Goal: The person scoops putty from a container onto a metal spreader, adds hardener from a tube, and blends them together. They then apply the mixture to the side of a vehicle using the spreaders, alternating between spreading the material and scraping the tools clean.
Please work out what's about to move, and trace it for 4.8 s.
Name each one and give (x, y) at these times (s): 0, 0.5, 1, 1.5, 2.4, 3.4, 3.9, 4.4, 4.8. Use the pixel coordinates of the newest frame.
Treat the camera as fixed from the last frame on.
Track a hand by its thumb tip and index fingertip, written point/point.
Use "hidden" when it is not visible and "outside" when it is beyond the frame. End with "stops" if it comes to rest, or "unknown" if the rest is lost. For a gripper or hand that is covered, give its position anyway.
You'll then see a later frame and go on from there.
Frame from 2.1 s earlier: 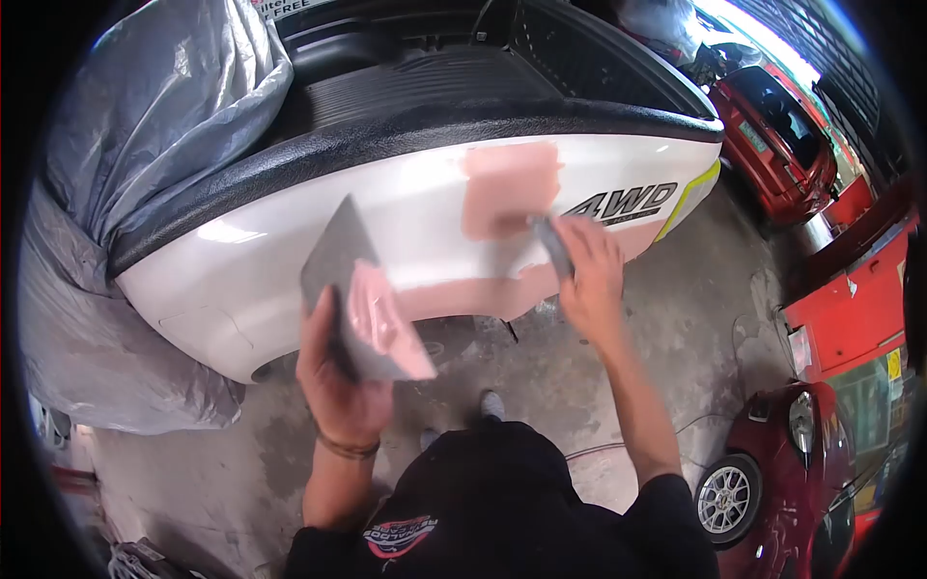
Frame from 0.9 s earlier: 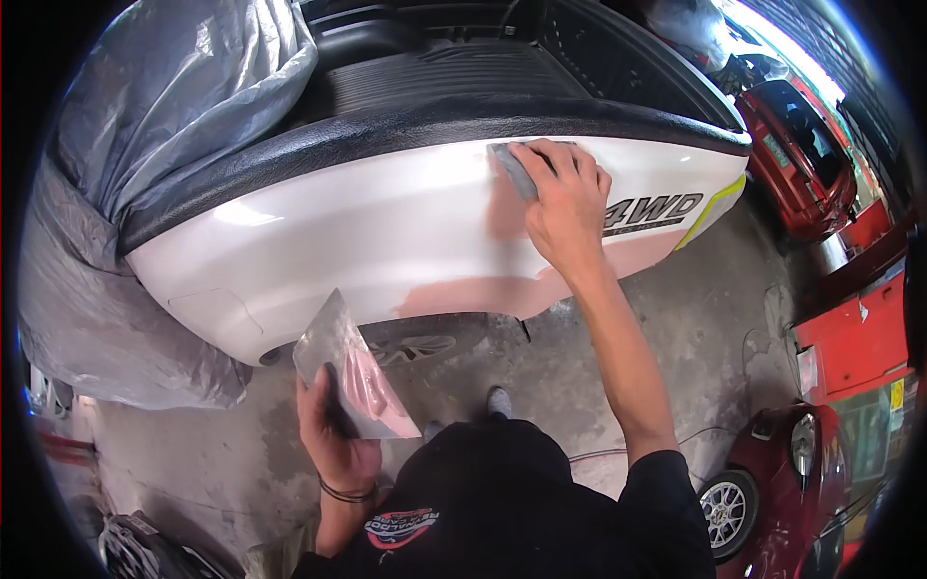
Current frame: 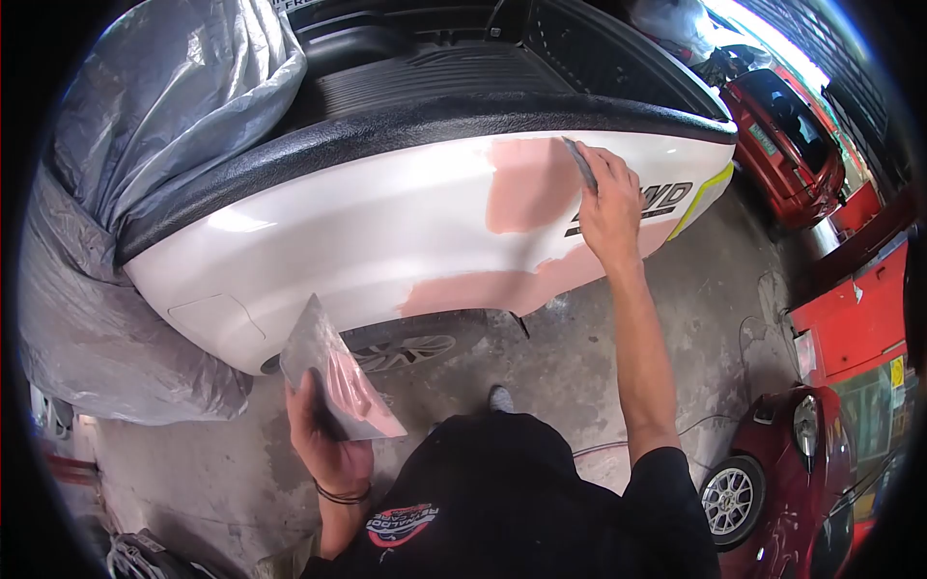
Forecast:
large metal spreader with pink putty: (336, 379) (353, 372) (462, 403) (595, 468) (549, 488) (537, 467) (505, 474) (465, 429) (473, 371)
small metal spreader: (581, 165) (608, 174) (549, 393) (609, 484) (594, 513) (579, 449) (558, 483) (533, 419) (518, 365)
left hand: (299, 380)/(300, 353) (315, 370)/(320, 344) (443, 389)/(446, 373) (595, 467)/(595, 447) (547, 476)/(553, 465) (530, 454)/(529, 445) (496, 468)/(498, 463) (454, 425)/(460, 419) (468, 366)/(466, 359)
right hand: (593, 186)/(586, 147) (602, 197)/(606, 162) (550, 404)/(541, 381) (589, 508)/(592, 492) (584, 522)/(593, 503) (604, 441)/(580, 434) (576, 473)/(556, 472) (556, 409)/(535, 407) (523, 370)/(521, 361)

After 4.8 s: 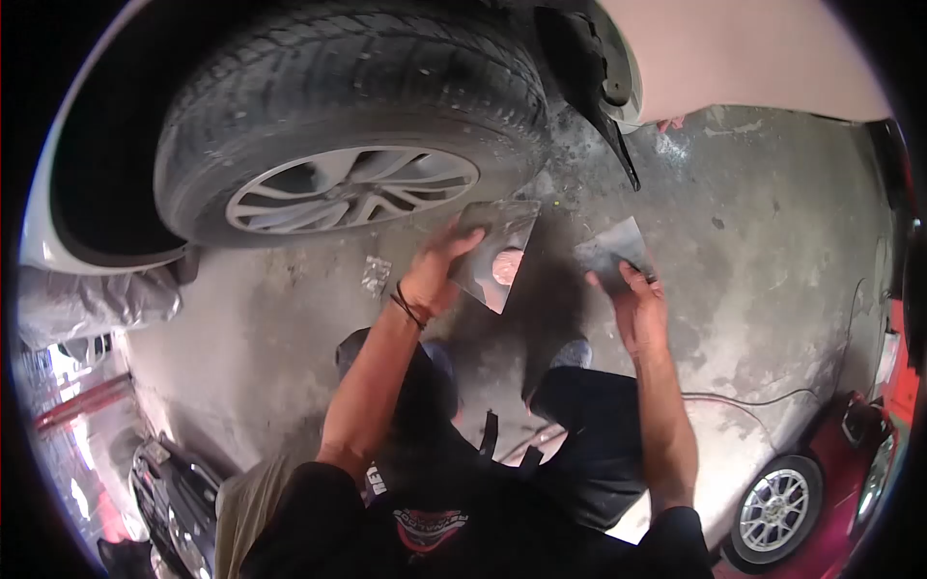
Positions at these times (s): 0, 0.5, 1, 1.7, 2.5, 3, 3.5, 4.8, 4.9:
large metal spreader with pink putty: (495, 252) (498, 252) (464, 281) (487, 295) (461, 291) (463, 290) (465, 288) (418, 297) (412, 295)
small metal spreader: (614, 256) (563, 328) (104, 489) hidden hidden hidden hidden hidden (56, 209)
left hand: (478, 237)/(482, 217) (500, 245)/(529, 196) (451, 273)/(471, 262) (475, 278)/(484, 266) (452, 280)/(460, 267) (454, 276)/(463, 265) (456, 280)/(464, 266) (404, 289)/(419, 269) (400, 288)/(413, 268)
right hand: (625, 272)/(625, 245) (562, 349)/(526, 333) unknown

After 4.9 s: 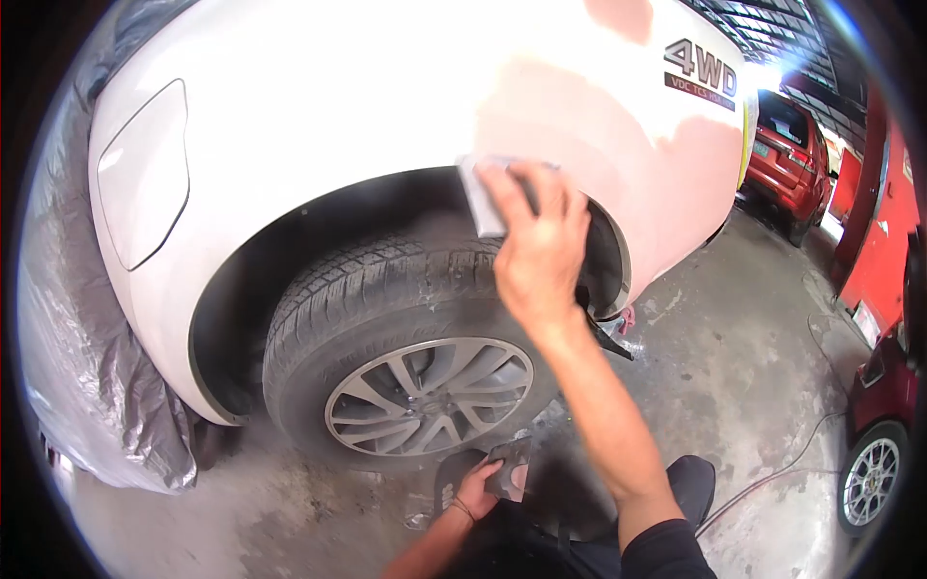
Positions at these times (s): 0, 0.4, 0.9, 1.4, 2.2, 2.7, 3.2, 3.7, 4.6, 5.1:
large metal spreader with pink putty: (508, 470) (506, 482) (508, 481) (506, 481) (507, 483) (517, 453) (555, 385) (548, 354) (519, 491) (517, 486)
small metal spreader: (500, 194) (638, 113) (607, 112) (602, 132) (611, 89) (546, 271) (591, 420) (610, 380) (634, 134) (645, 130)
left hand: (499, 463)/(503, 451) (499, 472)/(509, 466) (500, 473)/(511, 470) (497, 475)/(506, 470) (498, 474)/(507, 469) (506, 443)/(513, 431) (540, 378)/(539, 361) (543, 341)/(545, 319) (516, 483)/(520, 475) (514, 479)/(519, 472)
right hand: (526, 218)/(491, 169) (647, 138)/(636, 102) (634, 133)/(614, 101) (623, 166)/(603, 118) (632, 120)/(615, 85) (569, 304)/(551, 258) (587, 442)/(578, 413) (624, 413)/(600, 389) (655, 164)/(646, 127) (659, 153)/(646, 120)

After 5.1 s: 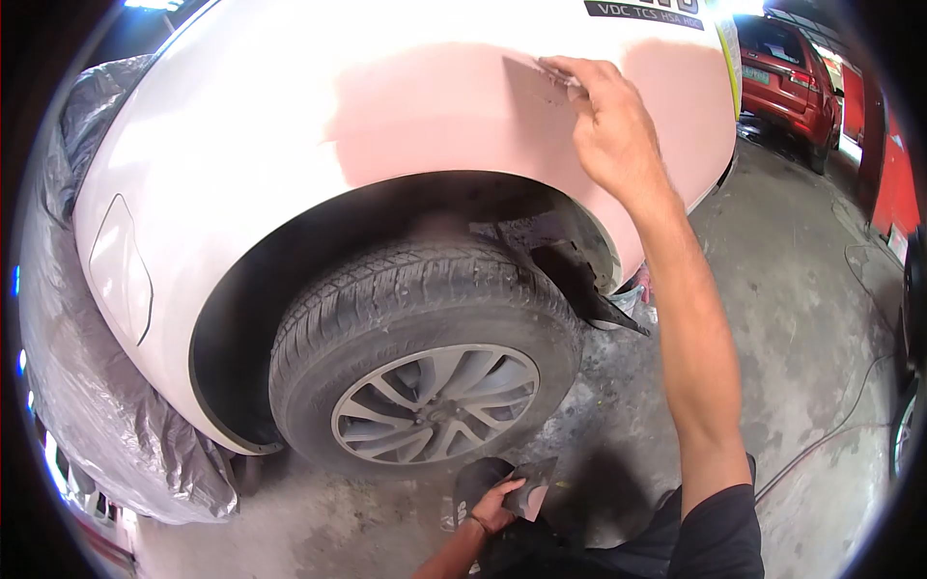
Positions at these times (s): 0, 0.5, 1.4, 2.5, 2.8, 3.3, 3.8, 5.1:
large metal spreader with pink putty: (529, 488) (528, 489) (522, 490) (518, 487) (537, 478) (638, 416) (632, 399) (545, 403)
small metal spreader: (553, 74) (501, 166) (581, 97) (550, 155) (558, 285) (685, 420) (678, 422) (645, 127)
left hand: (522, 482)/(531, 473) (522, 484)/(530, 475) (517, 482)/(524, 472) (513, 478)/(524, 470) (531, 477)/(542, 465) (625, 408)/(637, 400) (622, 389)/(618, 372) (554, 399)/(545, 377)
right hand: (581, 97)/(550, 62) (538, 198)/(509, 145) (607, 127)/(587, 89) (578, 191)/(555, 132) (577, 318)/(566, 265) (677, 441)/(680, 410) (673, 447)/(669, 424) (655, 155)/(648, 121)

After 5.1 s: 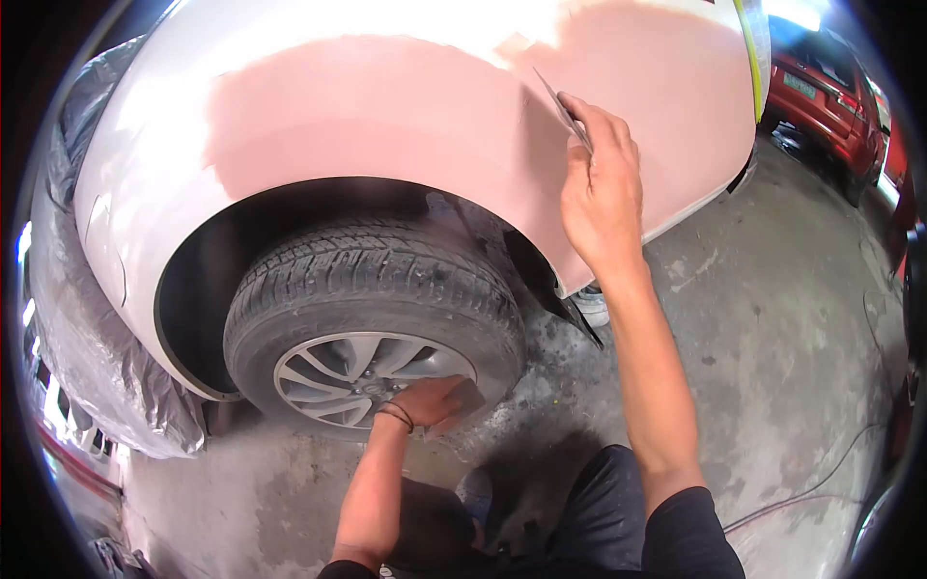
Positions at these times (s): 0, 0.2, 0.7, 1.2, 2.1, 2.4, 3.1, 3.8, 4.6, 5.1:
large metal spreader with pink putty: (455, 405) (441, 408) (433, 405) (425, 412) (441, 401) (438, 404) (448, 405) (456, 405) (451, 406) (445, 403)
small metal spreader: (563, 111) (524, 130) (551, 107) (457, 230) (555, 111) (479, 167) (603, 143) (581, 169) (614, 156) (564, 160)
left hand: (462, 404)/(464, 377) (447, 405)/(445, 376) (434, 401)/(432, 373) (427, 407)/(424, 378) (443, 396)/(439, 367) (441, 399)/(435, 371) (450, 400)/(448, 370) (463, 400)/(459, 371) (453, 400)/(454, 370) (447, 400)/(448, 372)
right hand: (576, 151)/(567, 104) (558, 166)/(540, 115) (575, 140)/(560, 98) (489, 256)/(478, 203) (577, 140)/(562, 98) (515, 200)/(489, 143) (615, 166)/(608, 137) (589, 203)/(588, 158) (621, 175)/(612, 146) (580, 195)/(570, 145)

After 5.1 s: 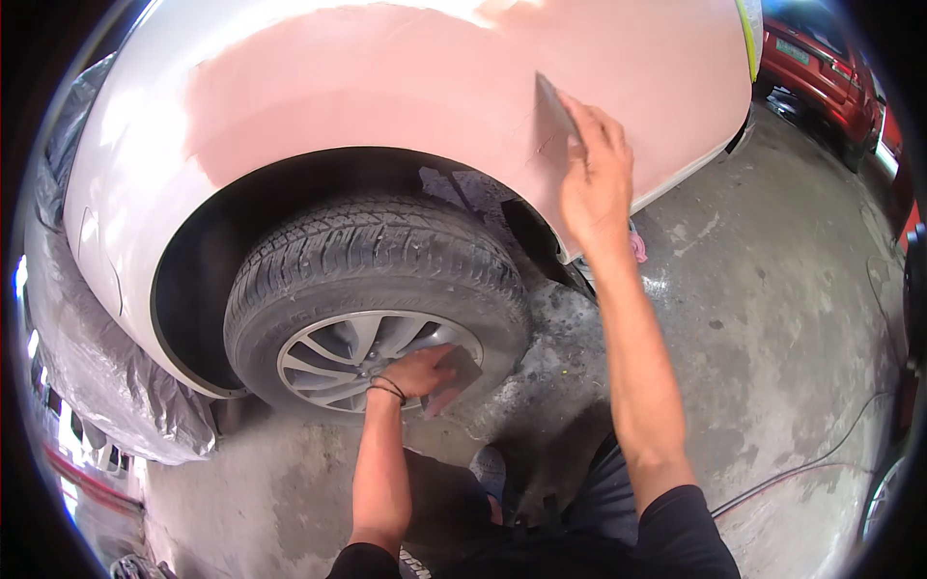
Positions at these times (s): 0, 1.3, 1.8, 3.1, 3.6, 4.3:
large metal spreader with pink putty: (452, 379) (467, 373) (464, 381) (510, 315) (505, 301) (461, 316)
small metal spreader: (558, 116) (576, 162) (526, 226) (562, 363) (609, 376) (612, 106)
left hand: (453, 375)/(453, 347) (476, 367)/(477, 338) (472, 374)/(472, 346) (490, 308)/(492, 290) (485, 306)/(467, 280) (438, 320)/(428, 296)
right hand: (577, 151)/(562, 101) (584, 199)/(584, 148) (547, 260)/(544, 203) (560, 377)/(557, 358) (620, 379)/(608, 364) (617, 131)/(610, 97)

